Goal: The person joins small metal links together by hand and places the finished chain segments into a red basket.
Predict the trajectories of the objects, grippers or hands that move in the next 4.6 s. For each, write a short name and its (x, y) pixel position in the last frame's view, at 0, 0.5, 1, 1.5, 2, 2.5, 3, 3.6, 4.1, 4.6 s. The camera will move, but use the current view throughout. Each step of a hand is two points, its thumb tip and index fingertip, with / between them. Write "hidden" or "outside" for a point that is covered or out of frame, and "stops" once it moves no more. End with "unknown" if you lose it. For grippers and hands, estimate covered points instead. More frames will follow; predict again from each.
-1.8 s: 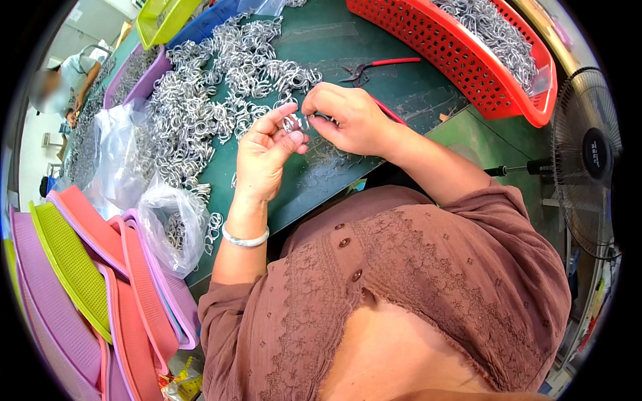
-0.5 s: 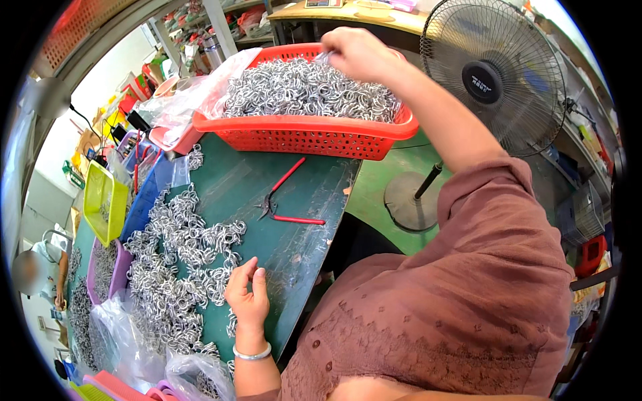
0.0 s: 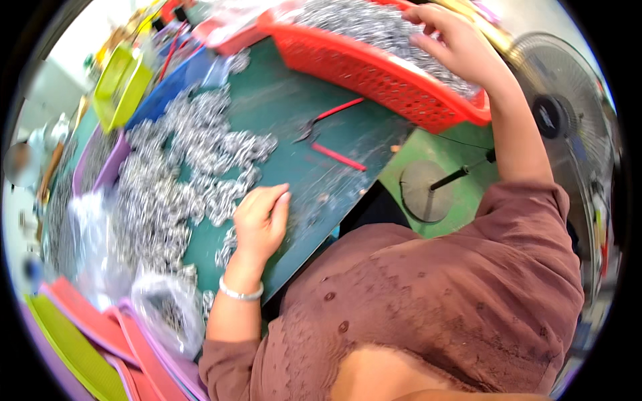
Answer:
large tangle of silver rings: (253, 148) (239, 148) (228, 92) (249, 137) (282, 213) stops
cluster of linked silver rings: hidden hidden hidden hidden (260, 176) (276, 158) (255, 170) (256, 175) (258, 177) (253, 179)
left hand: (283, 196)/(283, 190) (286, 196)/(281, 200) (256, 190)/(246, 180) (245, 191)/(238, 178) (262, 199)/(261, 193) (278, 217)/(264, 211) (270, 189)/(262, 166) (265, 188)/(256, 176) (251, 180)/(257, 176) (248, 179)/(255, 179)
right hand: (413, 39)/(407, 24) (263, 157)/(247, 135) (247, 99)/(244, 80) (282, 134)/(274, 115) (298, 164)/(281, 161) (286, 152)/(285, 150) (263, 150)/(254, 150) (261, 177)/(256, 166) (259, 167)/(257, 159) (264, 174)/(257, 165)

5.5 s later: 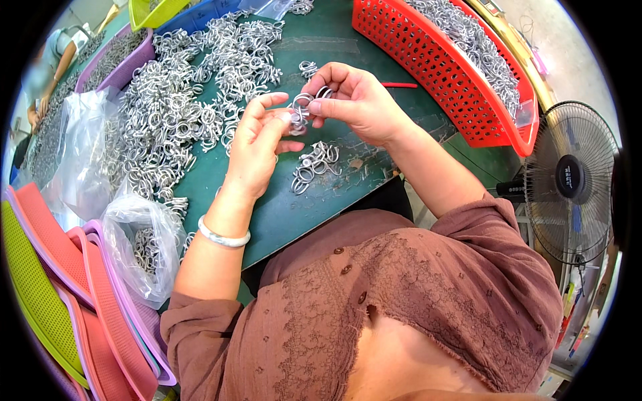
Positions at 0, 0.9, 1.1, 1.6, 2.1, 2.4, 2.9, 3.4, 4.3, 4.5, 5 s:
cluster of linked silver rings: (303, 110) (304, 107) (306, 108) (306, 112) (301, 119) (302, 116) (312, 98) (298, 107) (295, 109) (293, 110) (298, 114)
left hand: (289, 116)/(288, 102) (292, 118)/(301, 115) (296, 120)/(306, 113) (287, 116)/(303, 117) (283, 111)/(295, 115) (282, 110)/(297, 107) (291, 117)/(303, 111) (298, 120)/(297, 115) (287, 118)/(282, 103) (288, 118)/(279, 97) (297, 128)/(298, 101)
right hand: (314, 104)/(309, 95) (316, 98)/(313, 91) (318, 92)/(318, 85) (317, 94)/(311, 89) (312, 110)/(302, 103) (313, 113)/(305, 104) (320, 94)/(313, 84) (306, 107)/(301, 96) (306, 107)/(300, 99) (306, 109)/(300, 102) (309, 104)/(301, 100)

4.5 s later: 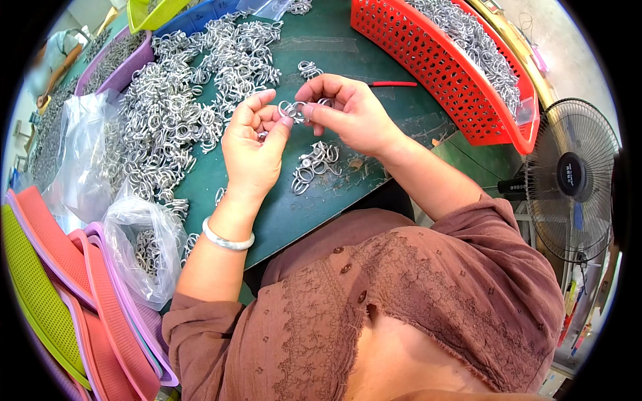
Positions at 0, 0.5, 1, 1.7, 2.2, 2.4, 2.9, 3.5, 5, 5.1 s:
cluster of linked silver rings: (292, 110) (297, 114) (298, 116) (304, 112) (302, 117) (302, 118) (300, 107) (315, 103) (337, 128) (336, 128)
left hand: (287, 118)/(278, 97) (297, 128)/(297, 101) (294, 129)/(297, 100) (292, 131)/(297, 94) (296, 131)/(303, 99) (300, 132)/(303, 102) (294, 121)/(299, 109) (285, 145)/(278, 138) (332, 143)/(322, 130) (331, 143)/(322, 130)
right hand: (305, 109)/(299, 102) (308, 104)/(301, 100) (308, 106)/(300, 102) (316, 98)/(310, 94) (313, 115)/(307, 108) (309, 111)/(306, 108) (310, 95)/(307, 97) (323, 93)/(318, 98) (351, 124)/(346, 118) (351, 124)/(346, 118)

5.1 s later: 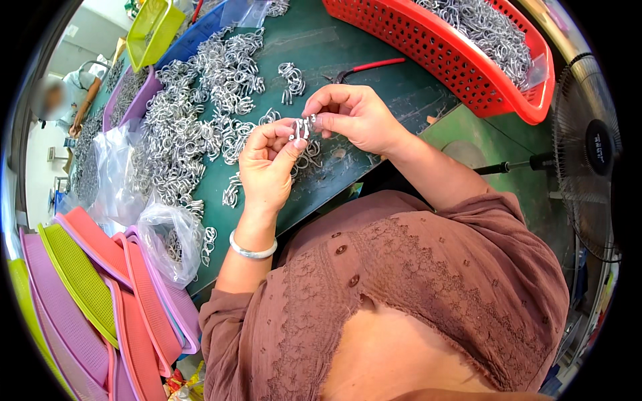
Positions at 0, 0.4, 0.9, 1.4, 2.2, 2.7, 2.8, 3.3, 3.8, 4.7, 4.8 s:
cluster of linked silver rings: (303, 126) (299, 127) (302, 125) (303, 125) (305, 126) (514, 2) hidden hidden hidden hidden hidden
small cluster of silver rings: (292, 90) (292, 90) (292, 90) (292, 90) (292, 90) (292, 90) (292, 90) (292, 90) (279, 99) (266, 124) (266, 125)
left hand: (302, 141)/(290, 131) (298, 140)/(287, 130) (299, 140)/(291, 132) (298, 141)/(293, 134) (297, 141)/(291, 129) (267, 138)/(265, 132) (263, 132)/(263, 127) (254, 127)/(255, 125) (269, 131)/(262, 116) (275, 134)/(269, 119) (273, 133)/(268, 120)
right hand: (316, 121)/(309, 116) (313, 120)/(305, 115) (313, 115)/(302, 110) (315, 113)/(305, 110) (314, 119)/(309, 113) (525, 4)/outside (536, 17)/(532, 5) (318, 90)/(307, 81) (297, 109)/(292, 100) (280, 125)/(275, 124) (280, 125)/(275, 124)

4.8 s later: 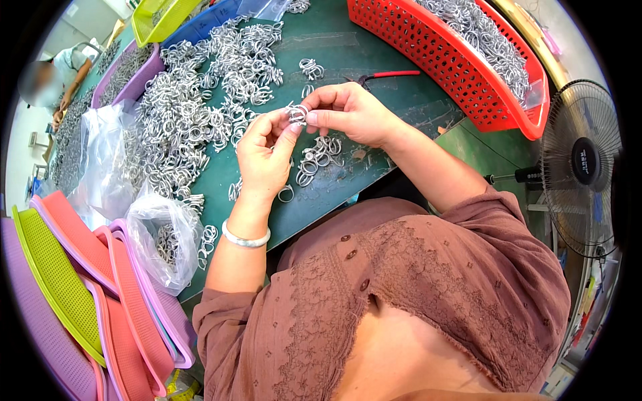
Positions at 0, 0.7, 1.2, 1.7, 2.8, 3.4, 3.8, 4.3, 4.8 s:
small cluster of silver rings: (297, 115) (294, 117) (283, 127) (276, 137) (274, 144) (274, 142) (285, 151) stops
small cluster of silver rings: (311, 69) (311, 69) (311, 69) (310, 63) (290, 113) (294, 111) (296, 106) (296, 107) (301, 107)
left hand: (296, 127)/(291, 112) (288, 123)/(293, 113) (288, 131)/(293, 105) (273, 124)/(278, 108) (263, 111)/(284, 108) (261, 112)/(279, 114) (286, 117)/(292, 106) (289, 121)/(291, 109) (288, 123)/(288, 111)
right hand: (309, 118)/(300, 117) (306, 127)/(307, 121) (314, 120)/(311, 113) (316, 69)/(312, 54) (305, 104)/(294, 100) (310, 100)/(300, 98) (310, 98)/(301, 97) stops

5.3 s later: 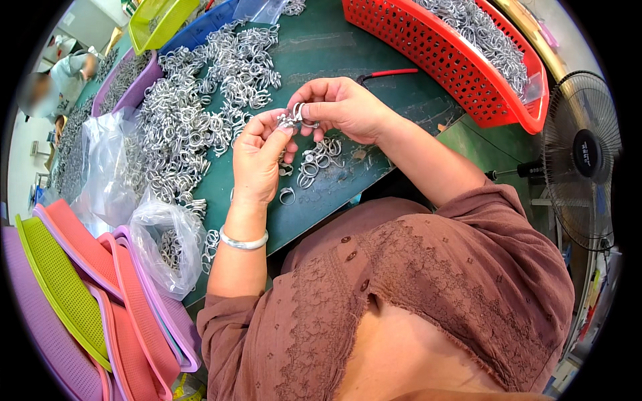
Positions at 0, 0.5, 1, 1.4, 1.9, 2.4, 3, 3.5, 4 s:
small cluster of silver rings: (282, 154) (282, 152) (276, 150) (278, 147) (279, 149) (279, 144) (268, 140) (274, 141) (272, 136)
left hand: (287, 127)/(286, 114) (282, 123)/(285, 113) (265, 118)/(283, 114) (275, 121)/(280, 112) (279, 122)/(280, 110) (278, 124)/(283, 107) (290, 132)/(269, 98) (292, 134)/(273, 105) (289, 128)/(279, 112)
right hand: (301, 111)/(293, 108) (305, 107)/(292, 102) (304, 104)/(290, 104) (313, 93)/(294, 97) (294, 132)/(286, 116) (297, 123)/(289, 110) (298, 127)/(292, 113) (300, 130)/(292, 115) (305, 119)/(296, 104)

